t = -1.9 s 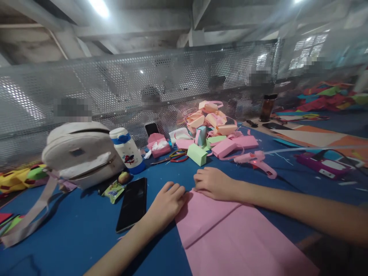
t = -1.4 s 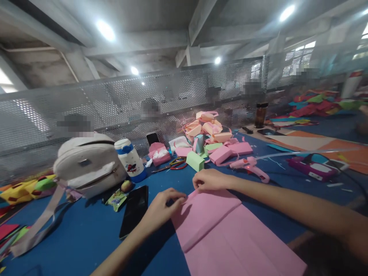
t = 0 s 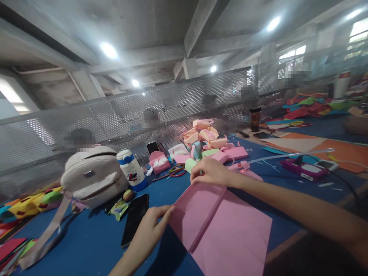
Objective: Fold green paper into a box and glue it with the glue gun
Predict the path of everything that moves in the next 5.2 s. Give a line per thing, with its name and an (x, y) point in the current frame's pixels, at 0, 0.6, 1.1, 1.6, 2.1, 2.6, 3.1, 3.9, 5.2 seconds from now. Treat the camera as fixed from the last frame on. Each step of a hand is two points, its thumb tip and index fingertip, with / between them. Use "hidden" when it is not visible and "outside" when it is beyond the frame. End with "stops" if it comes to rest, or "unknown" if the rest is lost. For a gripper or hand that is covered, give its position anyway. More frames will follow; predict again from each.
pink paper sheet: (216, 227) (200, 216) (181, 227) (181, 227) (193, 224) (197, 229) (196, 229) (200, 226) (206, 220)
left hand: (177, 205)/(176, 224) (177, 178)/(175, 183) (166, 170)/(159, 182) (158, 178)/(155, 188) (156, 191)/(156, 198) (186, 187)/(188, 185) (184, 187)/(183, 192) (184, 187)/(182, 196) (177, 186)/(175, 197)
right hand: (192, 181)/(192, 184) (185, 173)/(184, 177) (196, 175)/(198, 180) (199, 190)/(195, 181) (199, 179)/(196, 179) (188, 186)/(186, 189) (185, 186)/(185, 188) (188, 178)/(189, 182) (188, 166)/(193, 168)

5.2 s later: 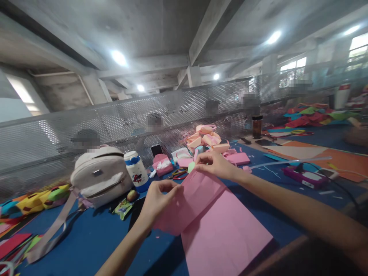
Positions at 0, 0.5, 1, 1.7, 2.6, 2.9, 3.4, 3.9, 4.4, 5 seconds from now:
pink paper sheet: (210, 219) (214, 217) (211, 213) (208, 225) (200, 226) (197, 227) (211, 224) (204, 210) (199, 195) (201, 212)
left hand: (183, 185)/(181, 196) (167, 200)/(168, 210) (162, 196)/(163, 206) (186, 191)/(188, 202) (180, 192)/(186, 196) (184, 186)/(190, 188) (170, 200)/(174, 206) (159, 194)/(161, 195) (186, 184)/(188, 179) (186, 175)/(182, 182)
right hand: (194, 167)/(198, 170) (197, 163)/(202, 165) (201, 162)/(205, 165) (189, 183)/(190, 183) (192, 182)/(192, 182) (190, 184)/(191, 186) (207, 175)/(211, 179) (214, 164)/(218, 168) (192, 257)/(188, 232) (185, 178)/(189, 182)

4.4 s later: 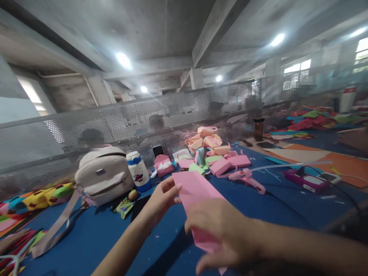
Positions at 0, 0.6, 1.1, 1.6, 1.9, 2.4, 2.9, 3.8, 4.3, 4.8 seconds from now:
pink paper sheet: (198, 195) (200, 212) (199, 212) (198, 212) (200, 214) (201, 222) (217, 238) (216, 237) (212, 229) (168, 242)
left hand: (185, 185)/(188, 179) (186, 175)/(182, 182) (185, 182)/(182, 191) (181, 176)/(180, 182) (183, 179)/(178, 189) (187, 188)/(181, 193) (193, 217)/(188, 218) (193, 206)/(182, 208) (180, 214)/(171, 214) (156, 188)/(147, 191)
right hand: (189, 255)/(187, 231) (185, 178)/(188, 183) (187, 182)/(191, 189) (184, 178)/(186, 183) (185, 180)/(187, 184) (192, 189)/(199, 186) (201, 212)/(202, 209) (193, 200)/(186, 189) (194, 177)/(198, 174) (217, 248)/(200, 215)

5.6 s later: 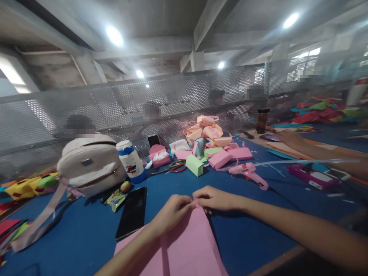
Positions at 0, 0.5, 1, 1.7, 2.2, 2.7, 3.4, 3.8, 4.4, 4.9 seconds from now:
pink paper sheet: (181, 247) (182, 255) (181, 256) (181, 256) (181, 256) (184, 255) (184, 254) (181, 252) (178, 250) (177, 246)
left hand: (196, 202)/(191, 214) (193, 205)/(190, 218) (194, 206)/(190, 217) (193, 206)/(190, 213) (194, 207)/(189, 214) (194, 213)/(188, 212) (192, 207)/(182, 213) (187, 218)/(186, 197) (185, 216)/(181, 212) (183, 209)/(183, 199)

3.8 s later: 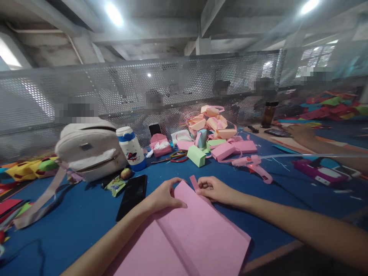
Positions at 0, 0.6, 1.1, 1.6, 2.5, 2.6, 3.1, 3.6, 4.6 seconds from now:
pink paper sheet: (181, 238) (178, 236) (177, 232) (171, 212) (193, 222) (200, 226) (224, 233) (228, 234) (232, 237)
left hand: (188, 206)/(187, 187) (186, 204)/(182, 201) (183, 197)/(184, 188) (166, 168)/(161, 164) unknown
right hand: (193, 194)/(202, 192) (194, 194)/(204, 192) (194, 195)/(201, 195) (195, 184)/(195, 182) (207, 185)/(205, 182) (206, 182)/(199, 175) (196, 192)/(197, 192) (196, 193)/(187, 178) (197, 197)/(196, 198)

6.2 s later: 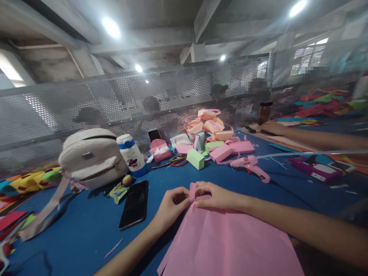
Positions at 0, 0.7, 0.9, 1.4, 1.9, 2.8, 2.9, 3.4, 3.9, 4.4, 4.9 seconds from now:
left hand: (197, 199)/(192, 201) (196, 197)/(191, 200) (196, 197)/(191, 200) (197, 200)/(191, 201) (196, 203)/(191, 203) (196, 206)/(191, 204) (195, 206)/(190, 205) (194, 210)/(190, 207) (192, 209)/(189, 208) (191, 212)/(188, 211) (190, 215)/(186, 213)

